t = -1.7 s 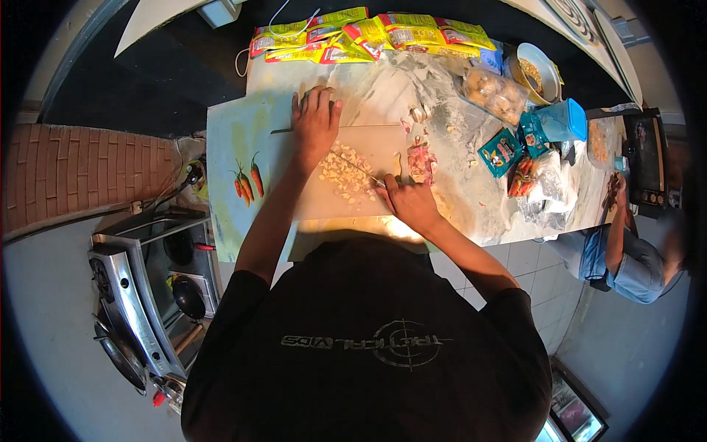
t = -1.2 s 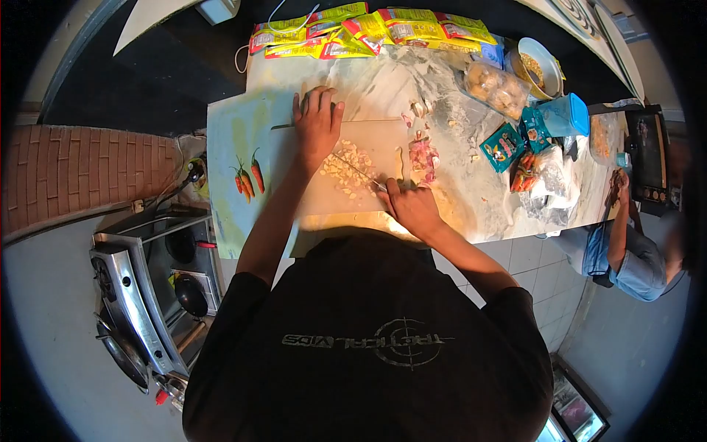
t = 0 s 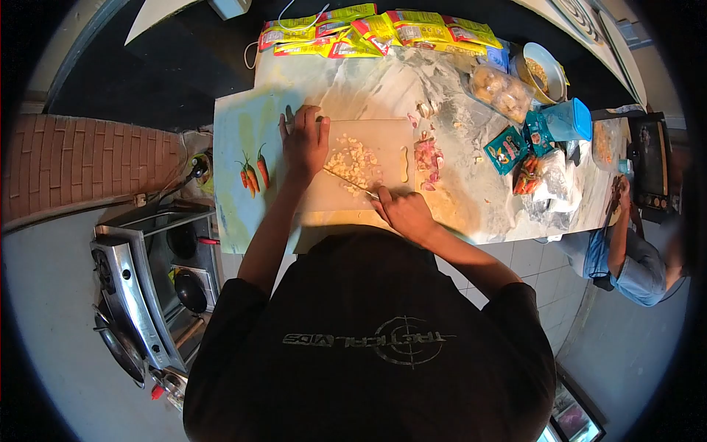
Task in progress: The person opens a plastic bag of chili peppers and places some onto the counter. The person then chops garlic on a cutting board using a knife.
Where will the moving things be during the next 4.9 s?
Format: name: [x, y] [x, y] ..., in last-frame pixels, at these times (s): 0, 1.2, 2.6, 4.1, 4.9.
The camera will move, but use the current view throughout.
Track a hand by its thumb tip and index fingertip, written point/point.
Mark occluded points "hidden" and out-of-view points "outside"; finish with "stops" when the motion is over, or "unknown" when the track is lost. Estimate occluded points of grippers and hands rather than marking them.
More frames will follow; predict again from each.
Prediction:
kitchen knife: [347, 181] [344, 189] [325, 195] [391, 169] [389, 173]
pile of chopped garlic: [353, 164] [353, 164] [353, 164] [367, 151] [364, 150]
left hand: [326, 117]/[318, 103] [319, 128]/[310, 114] [269, 165]/[259, 157] [370, 143]/[350, 115] [368, 140]/[352, 120]
right hand: [374, 201]/[381, 184] [375, 210]/[381, 193] [366, 221]/[373, 209] [407, 190]/[405, 212] [406, 198]/[401, 205]

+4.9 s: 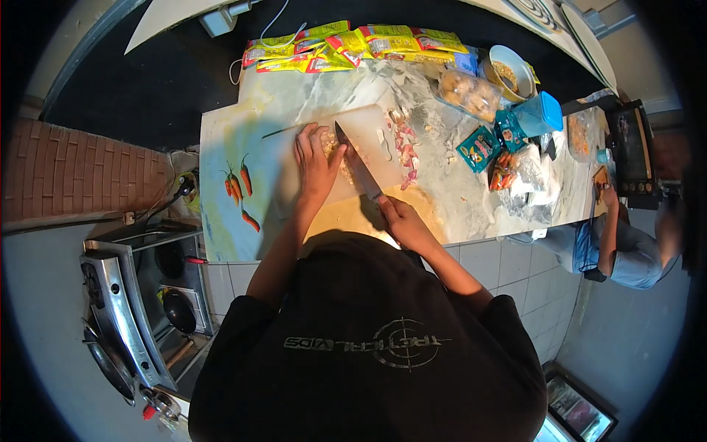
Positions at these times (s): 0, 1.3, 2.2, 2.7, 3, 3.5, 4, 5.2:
kitchen knife: [363, 175] [366, 176] [362, 173] [363, 177] [352, 186] [349, 176] [347, 180] [352, 163]
left hand: [342, 145]/[326, 127] [353, 156]/[328, 120] [317, 126]/[318, 118] [320, 138]/[316, 118] [321, 132]/[314, 119] [338, 128]/[323, 116] [333, 126]/[322, 112] [337, 110]/[324, 97]
right hand: [380, 196]/[377, 206] [392, 201]/[399, 190] [395, 206]/[405, 200] [397, 209]/[408, 203] [390, 202]/[397, 197] [378, 186]/[389, 180] [375, 190]/[385, 181] [380, 173]/[393, 168]

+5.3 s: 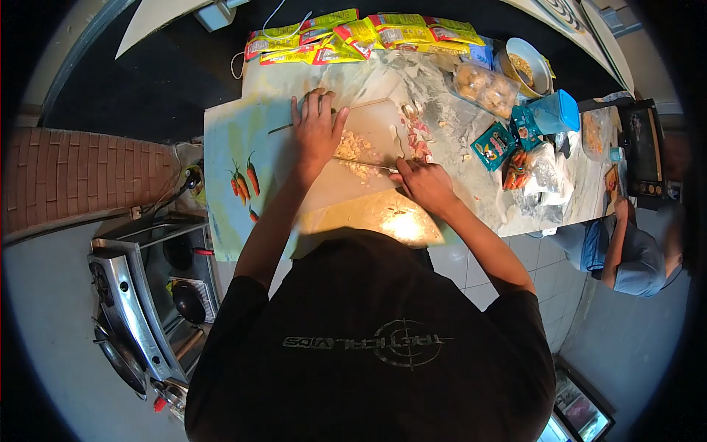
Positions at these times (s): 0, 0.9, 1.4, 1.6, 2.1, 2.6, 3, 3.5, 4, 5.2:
kitchen knife: [362, 164] [360, 171] [357, 174] [358, 175] [360, 171] [359, 167] [356, 159] [355, 151] stops
left hand: [346, 107]/[332, 93] [341, 116]/[328, 103] [338, 119]/[325, 105] [339, 120]/[325, 107] [341, 118]/[327, 106] [339, 113]/[327, 101] [334, 104]/[323, 92] [338, 99]/[324, 87] stops
right hand: [392, 173]/[406, 167] [387, 181]/[400, 175] [388, 185]/[401, 179] [386, 186]/[399, 179] [388, 181]/[401, 174] [387, 177]/[400, 169] [384, 168]/[393, 158] [382, 161]/[393, 153] [380, 158]/[391, 149] [377, 160]/[389, 151]

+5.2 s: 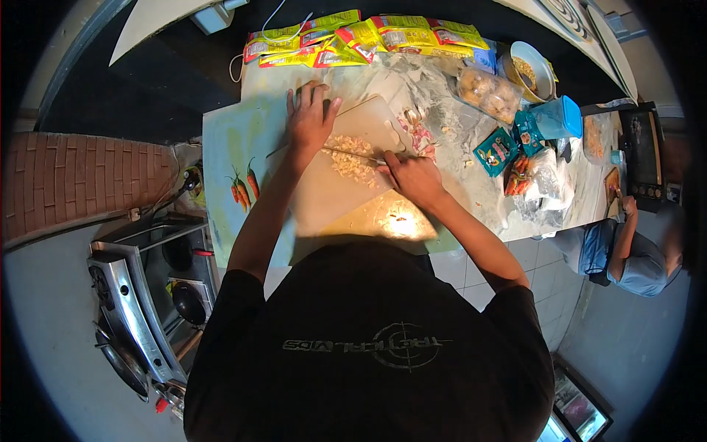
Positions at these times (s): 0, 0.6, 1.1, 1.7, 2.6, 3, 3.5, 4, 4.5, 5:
kitchen knife: [353, 155] [354, 163] [352, 155] [354, 158] [355, 161] [352, 166] [346, 167] [345, 166] [342, 170] [341, 175]
left hand: [339, 99]/[326, 86] [342, 107]/[328, 93] [289, 136]/[277, 123] [311, 123]/[293, 105] [365, 99]/[360, 82] [362, 101]/[359, 85] [355, 97]/[350, 80] [350, 97]/[345, 81] [342, 103]/[337, 88] [330, 112]/[321, 97]
right hand: [379, 167]/[392, 157] [378, 176]/[390, 164] [386, 180]/[395, 172] [377, 197]/[388, 193] [373, 193]/[384, 188] [367, 197]/[378, 191] [364, 198]/[376, 195] [363, 194]/[375, 191] [361, 195]/[370, 186] [367, 193]/[373, 180]

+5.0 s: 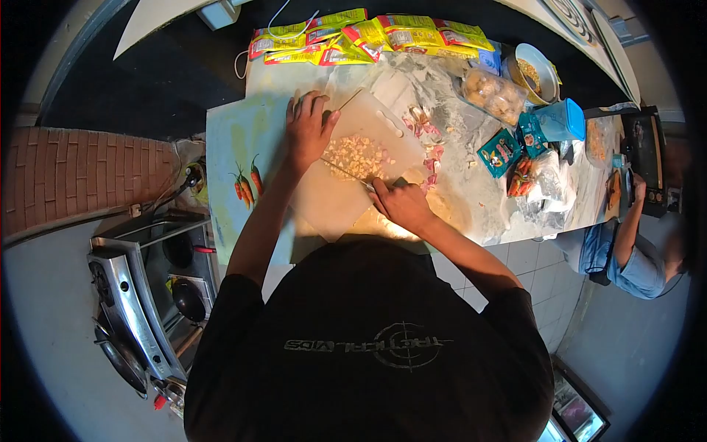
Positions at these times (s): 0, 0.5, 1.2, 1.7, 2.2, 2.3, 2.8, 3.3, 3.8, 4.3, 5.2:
kitchen knife: [346, 173] [353, 170] [358, 166] [363, 160] [365, 156] [366, 155] [367, 150] [372, 145] [372, 152] [374, 151] [369, 161]
left hand: [336, 110]/[327, 95] [341, 109]/[333, 94] [350, 103]/[341, 89] [354, 98]/[346, 83] [357, 93]/[349, 79] [361, 92]/[350, 78] [362, 89]/[349, 76] [363, 84]/[352, 71] [365, 92]/[353, 78] [360, 92]/[348, 80] [359, 102]/[348, 88]
right hand: [372, 192]/[378, 179] [379, 190]/[384, 175] [386, 187]/[391, 172] [388, 181]/[391, 164] [390, 178]/[393, 159] [391, 177]/[399, 166] [393, 170]/[401, 161] [396, 164]/[405, 156] [398, 172]/[406, 163] [401, 169]/[409, 161] [396, 178]/[407, 171]

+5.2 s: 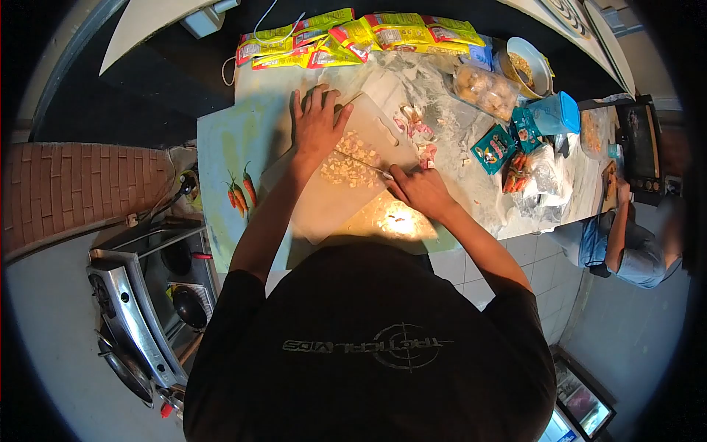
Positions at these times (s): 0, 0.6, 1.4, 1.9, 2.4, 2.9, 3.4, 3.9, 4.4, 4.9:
kitchen knife: [361, 164] [359, 172] [359, 173] [361, 169] [360, 160] [360, 151] [362, 145] [360, 140] [364, 152] [362, 165]
left hand: [348, 104]/[337, 90] [344, 121]/[332, 108] [346, 113]/[334, 99] [348, 112]/[334, 98] [344, 104]/[330, 93] [348, 96]/[333, 84] [347, 90]/[333, 77] [349, 86]/[333, 73] [354, 95]/[340, 80] [357, 106]/[343, 88]
right hand: [389, 180]/[400, 172] [383, 187]/[390, 176] [385, 190]/[394, 180] [388, 183]/[395, 172] [388, 172]/[396, 164] [388, 164]/[396, 154] [387, 158]/[396, 146] [386, 153]/[395, 144] [389, 168]/[397, 157] [388, 183]/[396, 175]

